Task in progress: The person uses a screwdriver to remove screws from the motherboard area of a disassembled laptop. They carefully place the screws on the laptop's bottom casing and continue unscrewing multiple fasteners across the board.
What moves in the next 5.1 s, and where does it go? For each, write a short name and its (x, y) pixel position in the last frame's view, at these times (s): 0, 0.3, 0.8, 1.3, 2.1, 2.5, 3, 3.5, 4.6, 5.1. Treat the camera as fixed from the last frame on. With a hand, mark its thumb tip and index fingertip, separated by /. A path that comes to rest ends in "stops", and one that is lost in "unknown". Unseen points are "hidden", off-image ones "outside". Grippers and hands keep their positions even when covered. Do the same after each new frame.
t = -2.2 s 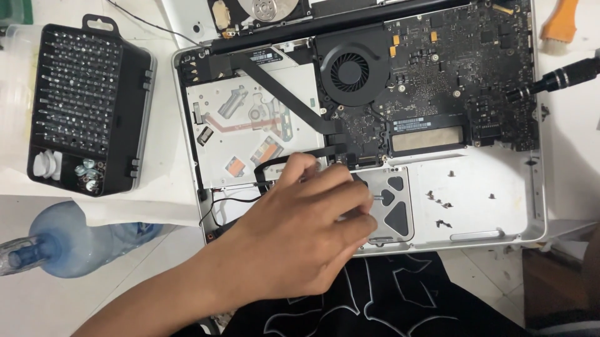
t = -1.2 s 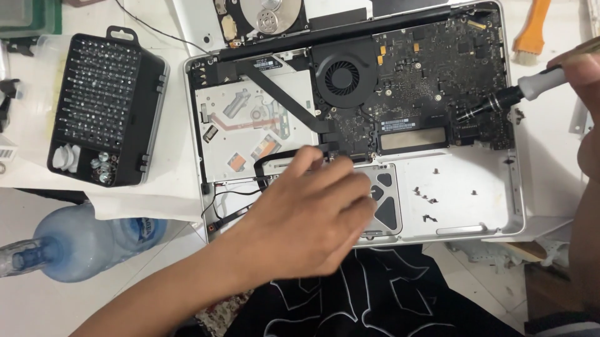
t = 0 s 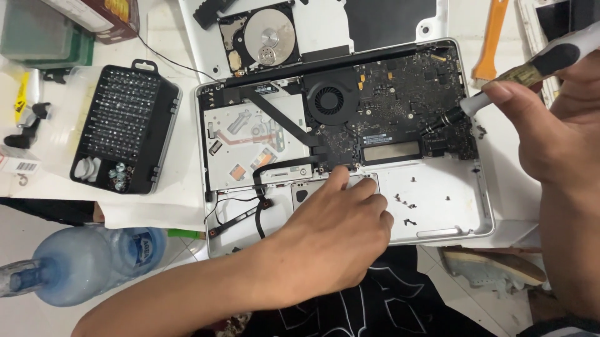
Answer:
black and white precision screwdriver: (520, 77) (517, 78) (520, 80) (531, 117) outside outside outside outside (537, 160) (532, 168)
tiny dark screw: hidden hidden hidden (415, 158) (445, 134) (458, 143) (460, 122) (480, 141) hidden hidden
left hand: (363, 246)/(359, 235) (365, 242)/(358, 236) (365, 246)/(373, 236) (404, 156)/(419, 151) (437, 144)/(433, 137) (447, 141)/(443, 139) (446, 124)/(431, 110) (474, 147)/(467, 117) (412, 174)/(415, 177) (415, 175)/(411, 180)
right hand: (494, 83)/(531, 63) (492, 81)/(517, 71) (493, 82)/(519, 71) (506, 122)/(599, 68) (574, 120)/(571, 105) (579, 125)/(563, 117) outside/(593, 144) outside (502, 159)/(527, 153) (501, 168)/(519, 159)

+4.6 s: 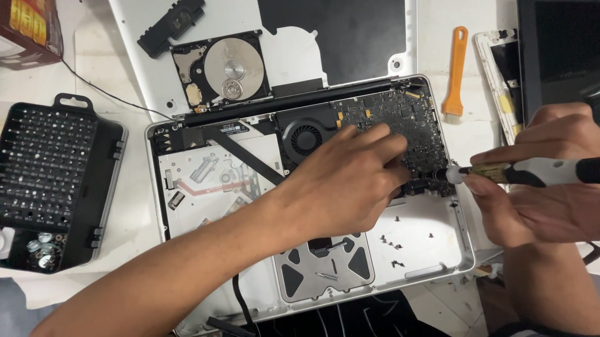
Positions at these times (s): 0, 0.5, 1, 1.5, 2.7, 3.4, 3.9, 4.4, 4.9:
black and white precision screwdriver: (492, 172) (488, 180) (489, 177) (492, 178) (523, 213) (514, 202) (515, 200) stops
left hand: (381, 188)/(384, 191) (384, 189)/(380, 194) (384, 189)/(382, 193) (386, 195)/(396, 191) (371, 204)/(399, 211) (394, 219)/(412, 206) (387, 216)/(418, 199) (393, 212)/(423, 196) (396, 213)/(421, 198)
right hand: (463, 173)/(482, 166) (462, 181)/(476, 171) (461, 177)/(479, 168) (461, 182)/(482, 163) (502, 243)/(488, 211) (496, 210)/(473, 185) (477, 213)/(495, 179) (479, 197)/(504, 167) (470, 191)/(494, 189)

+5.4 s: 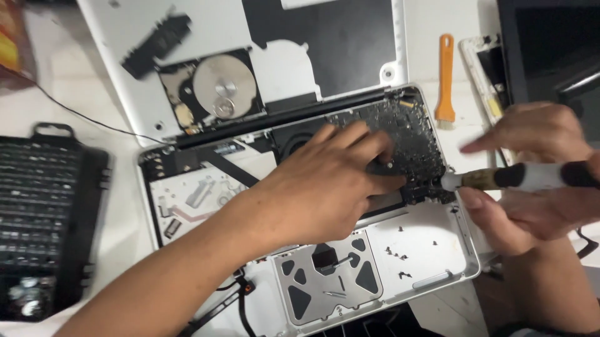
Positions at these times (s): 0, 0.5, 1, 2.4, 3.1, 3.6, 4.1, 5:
black and white precision screwdriver: (481, 179) (495, 168) (494, 168) (501, 165) (494, 173) (502, 166) (500, 167) (492, 165)
left hand: (366, 208)/(402, 196) (382, 208)/(399, 185) (376, 207)/(398, 183) (375, 208)/(400, 186) (370, 207)/(400, 186) (373, 209)/(398, 185) (372, 206)/(401, 186) (365, 198)/(401, 184)
right hand: (464, 182)/(532, 165) (479, 159)/(585, 144) (469, 164)/(596, 141) (476, 165)/outside (479, 173)/outside (475, 165)/outside (466, 165)/outside (476, 169)/(590, 122)

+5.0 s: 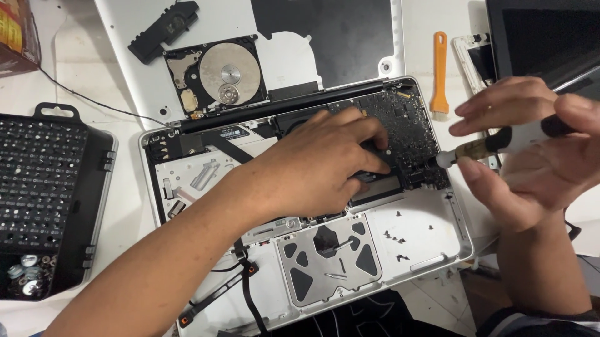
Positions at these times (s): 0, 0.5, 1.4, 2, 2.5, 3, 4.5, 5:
black and white precision screwdriver: (473, 150) (470, 148) (470, 152) (473, 148) (471, 150) (473, 145) hidden (479, 127)
left hand: (358, 185)/(391, 173) (357, 185)/(393, 173) (356, 185)/(393, 174) (362, 190)/(392, 174) (363, 191)/(390, 174) (366, 193)/(389, 175) (377, 243)/(370, 253) (372, 240)/(374, 234)
right hand: (460, 156)/(556, 106) (458, 147)/(550, 110) (466, 146)/(546, 121) (445, 149)/(551, 121) (466, 153)/(554, 116) (456, 151)/(552, 111) unknown

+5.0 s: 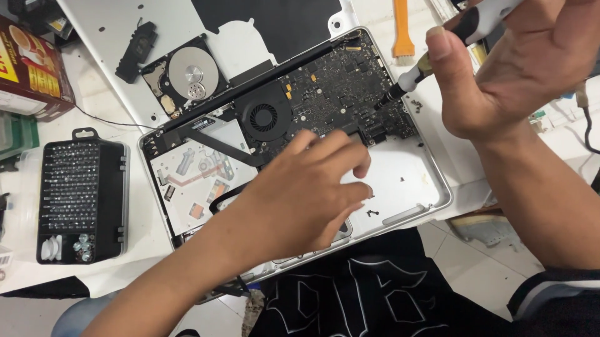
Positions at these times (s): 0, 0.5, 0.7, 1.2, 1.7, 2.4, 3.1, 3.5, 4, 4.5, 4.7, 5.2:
black and white precision screwdriver: (429, 62) (427, 63) (441, 54) (467, 135) (464, 139) (469, 132) (432, 139) (448, 131) (454, 122) (450, 118) (451, 120) (451, 126)
tiny metal screw: hidden hidden hidden (318, 105) (321, 107) (321, 102) (298, 83) (297, 87) (297, 84) (296, 82) (298, 86) (302, 95)
left hand: (352, 207)/(354, 201) (369, 212)/(361, 222) (379, 208)/(388, 194) (305, 100)/(315, 115) (309, 99)/(318, 118) (308, 98)/(319, 111) (282, 84)/(301, 81) (283, 88)/(300, 82) (283, 88)/(302, 85) (279, 85)/(304, 78) (283, 86)/(304, 83) (287, 94)/(308, 94)
right hand: (442, 21)/outside (438, 25)/outside (455, 17)/outside (483, 165)/(476, 121) (481, 150)/(474, 121) (482, 134)/(496, 122) (430, 143)/(446, 101) (440, 136)/(455, 92) (463, 127)/(461, 96) (449, 132)/(454, 87) (468, 132)/(453, 91) (456, 134)/(455, 97)

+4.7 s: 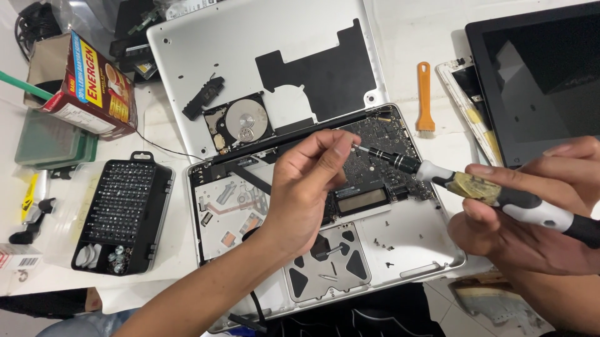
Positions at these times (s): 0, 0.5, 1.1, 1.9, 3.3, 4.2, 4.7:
black and white precision screwdriver: (474, 188) (475, 192) (481, 189) (482, 156) (445, 181) (411, 181) (394, 183)
left hand: (344, 145)/(358, 143) (347, 151)/(360, 152) (343, 149)/(359, 145) (361, 181)/(362, 163) (364, 228)/(378, 202) stops
right hand: (489, 199)/(476, 165) (480, 200)/(478, 170) (486, 246)/(482, 161) (500, 146)/(598, 105) (453, 187)/(441, 171) (417, 186)/(406, 162) (405, 196)/(405, 170)

